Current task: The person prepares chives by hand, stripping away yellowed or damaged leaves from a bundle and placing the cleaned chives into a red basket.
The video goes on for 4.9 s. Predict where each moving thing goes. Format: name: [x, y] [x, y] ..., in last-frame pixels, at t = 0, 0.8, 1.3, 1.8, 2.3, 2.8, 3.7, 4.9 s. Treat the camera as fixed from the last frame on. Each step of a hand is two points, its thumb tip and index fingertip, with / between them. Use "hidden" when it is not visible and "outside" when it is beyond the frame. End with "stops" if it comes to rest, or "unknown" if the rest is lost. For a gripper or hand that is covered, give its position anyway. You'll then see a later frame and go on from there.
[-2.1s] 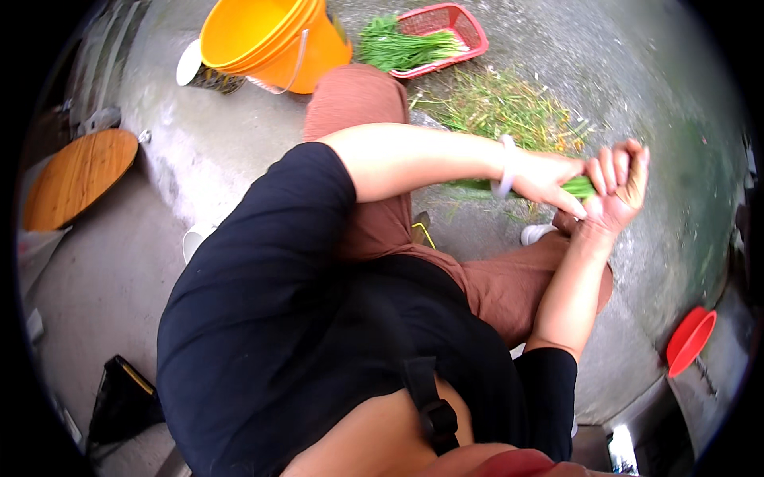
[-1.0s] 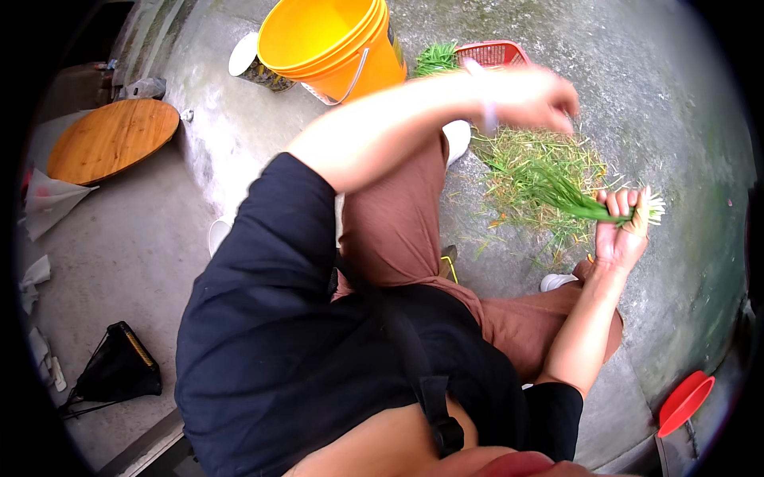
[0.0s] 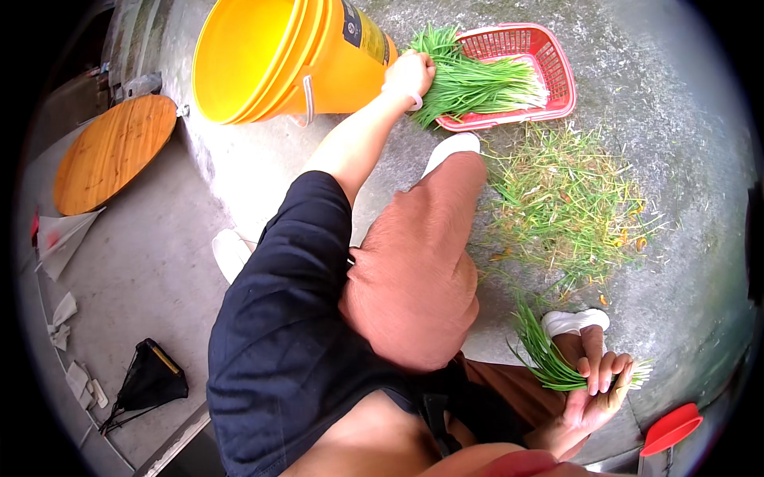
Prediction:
bundle of green chives: [568, 377] [562, 365] [553, 360] [513, 207] [467, 138] [464, 143] [476, 167] [484, 187]
left hand: [433, 68]/[428, 66] [496, 178]/[503, 179] [437, 70]/[443, 66] [448, 84]/[447, 81] [456, 108]/[458, 104] [392, 125]/[381, 129] [458, 93]/[453, 91] [399, 107]/[402, 91]
right hand: [635, 361]/[621, 372] [633, 348]/[617, 355] [617, 340]/[606, 347] [515, 160]/[509, 168] [475, 93]/[471, 99] [468, 101]/[466, 105] [474, 127]/[473, 132] [484, 144]/[481, 149]

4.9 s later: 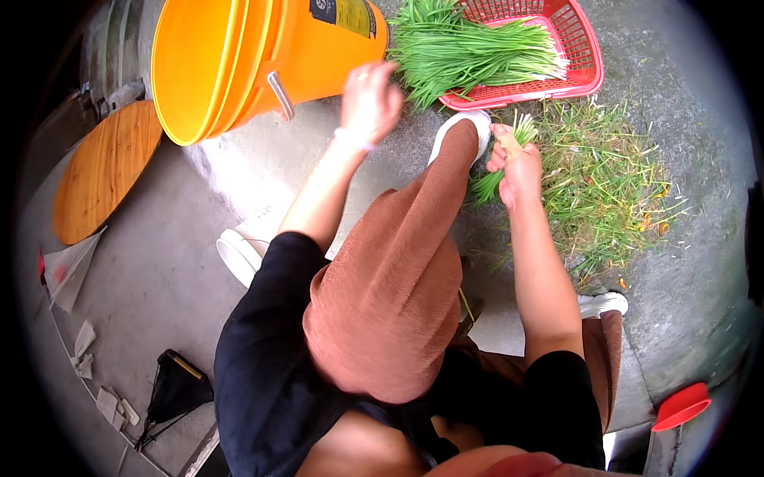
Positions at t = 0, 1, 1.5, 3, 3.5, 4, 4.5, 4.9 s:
bundle of green chives: [499, 174] [501, 131] [486, 40] hidden hidden hidden hidden hidden
left hand: [394, 86]/[395, 67] [512, 160]/[525, 124] [435, 42]/[425, 38] [409, 77]/[407, 70] [411, 79]/[408, 73] [408, 66]/[401, 65] [389, 62]/[386, 60] [399, 45]/[399, 45]
right hand: [497, 125]/[494, 129] [545, 78]/[525, 73] [540, 34]/[528, 34] [440, 84]/[440, 71] [438, 84]/[439, 70] [434, 78]/[434, 74] [440, 76]/[440, 68] [428, 57]/[416, 36]

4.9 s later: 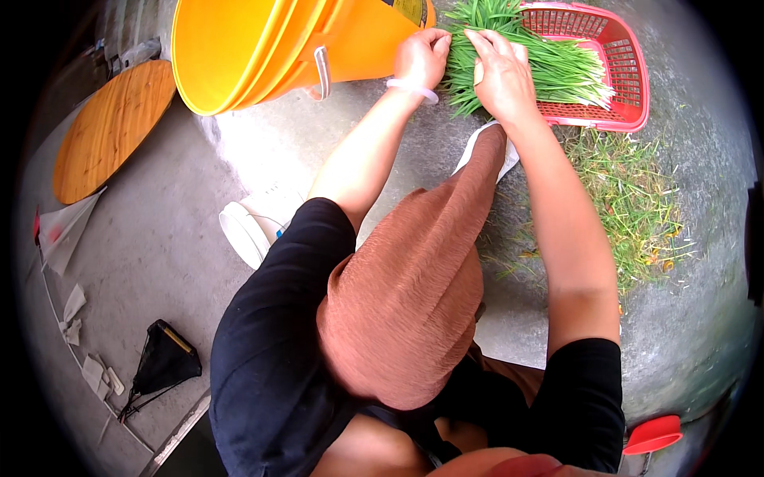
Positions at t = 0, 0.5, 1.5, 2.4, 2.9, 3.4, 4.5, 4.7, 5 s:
clump of chive trimmings: hidden hidden hidden hidden hidden hidden [572, 212] [579, 224] [643, 256]
left hand: [448, 39]/[447, 39] [459, 40]/[457, 39] [459, 38]/[457, 42] [472, 34]/[465, 34] [438, 38]/[433, 44] [473, 51]/[470, 34] [522, 86]/[531, 71] [527, 89]/[531, 70] [551, 104]/[560, 90]

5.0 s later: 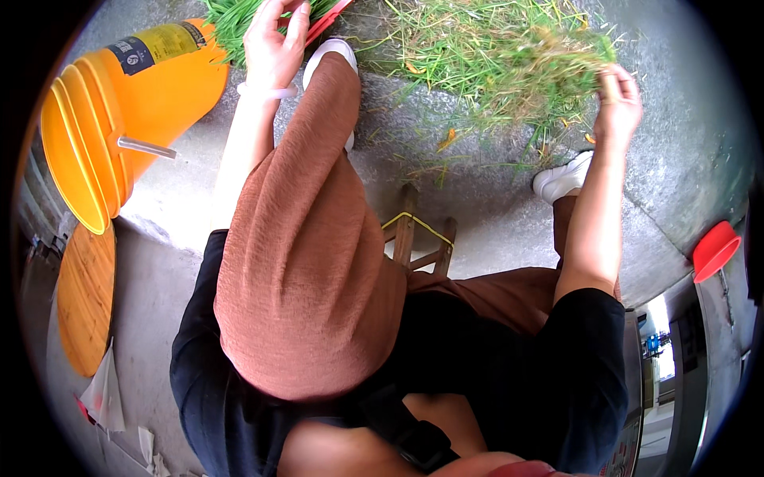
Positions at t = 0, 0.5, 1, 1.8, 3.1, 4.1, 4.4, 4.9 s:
clump of chive trimmings: [561, 66] [530, 64] hidden hidden hidden hidden hidden hidden
few loose chive stalks: hidden hidden hidden hidden hidden [527, 43] [527, 28] [548, 24]
left hand: [303, 8]/outside [313, 11]/outside [304, 21]/[307, 4] [308, 24]/[313, 9] [409, 38]/[417, 26] [465, 5]/[456, 6] [496, 10]/[496, 11] [532, 17]/[531, 17]
right hand: [602, 68]/[606, 63] [596, 47]/[613, 49] [460, 64]/[456, 44] [537, 65]/[539, 78] [474, 97]/[483, 91] [542, 40]/[533, 40] [546, 44]/[542, 33] [561, 44]/[546, 35]

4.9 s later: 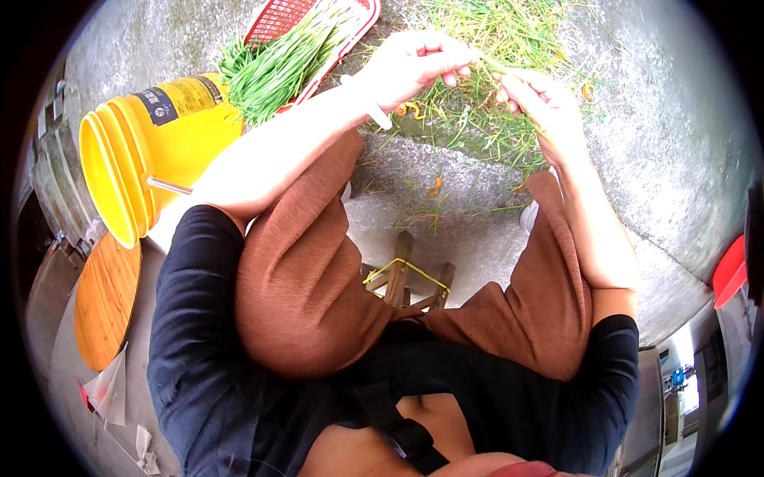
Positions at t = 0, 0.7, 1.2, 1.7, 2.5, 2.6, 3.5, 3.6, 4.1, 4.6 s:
few loose chive stalks: [492, 64] [496, 61] [523, 53] [474, 76] [438, 43] [437, 43] [438, 91] [441, 96] [411, 42] [380, 34]
left hand: [469, 62]/[474, 62] [477, 71]/[481, 70] [434, 97]/[426, 84] [465, 57]/[474, 57] [437, 35]/[445, 36] [435, 36]/[444, 37] [457, 127]/[477, 72] [459, 116]/[475, 63] [417, 32]/[430, 24] outside
right hand: [508, 82]/[495, 76] [514, 76]/[498, 73] [530, 69]/[516, 63] [496, 78]/[488, 64] [470, 170]/[467, 165] [469, 168]/[466, 163] [533, 73]/[519, 66] [542, 70]/[527, 63] [515, 88]/[503, 88] [459, 152]/[455, 142]

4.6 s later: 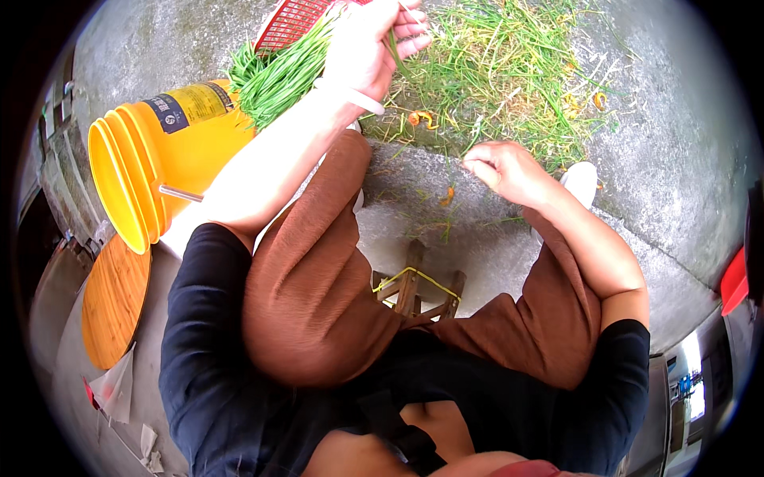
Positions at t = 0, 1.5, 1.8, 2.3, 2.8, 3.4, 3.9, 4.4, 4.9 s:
few loose chive stalks: [393, 45] [441, 37] [449, 45] [475, 82] [430, 64] [395, 19] [426, 88] [425, 93] [468, 111]
long leafy chive stalk: hidden hidden hidden hidden hidden [568, 74] [488, 125] [452, 124] [499, 115]
left hand: outside/[408, 3] [443, 42]/[455, 47] [477, 54]/[485, 43] [503, 96]/[505, 89] [445, 67]/[448, 75] [424, 22]/[439, 11] [450, 88]/[456, 90] [453, 85]/[458, 87] [492, 125]/[500, 122]
right hand: [472, 164]/[467, 154] [577, 47]/[579, 42] [572, 74]/[562, 67] [519, 89]/[517, 91] [481, 175]/[476, 160] [585, 94]/[587, 88] [513, 148]/[509, 134] [480, 177]/[476, 160] [501, 99]/[482, 97]

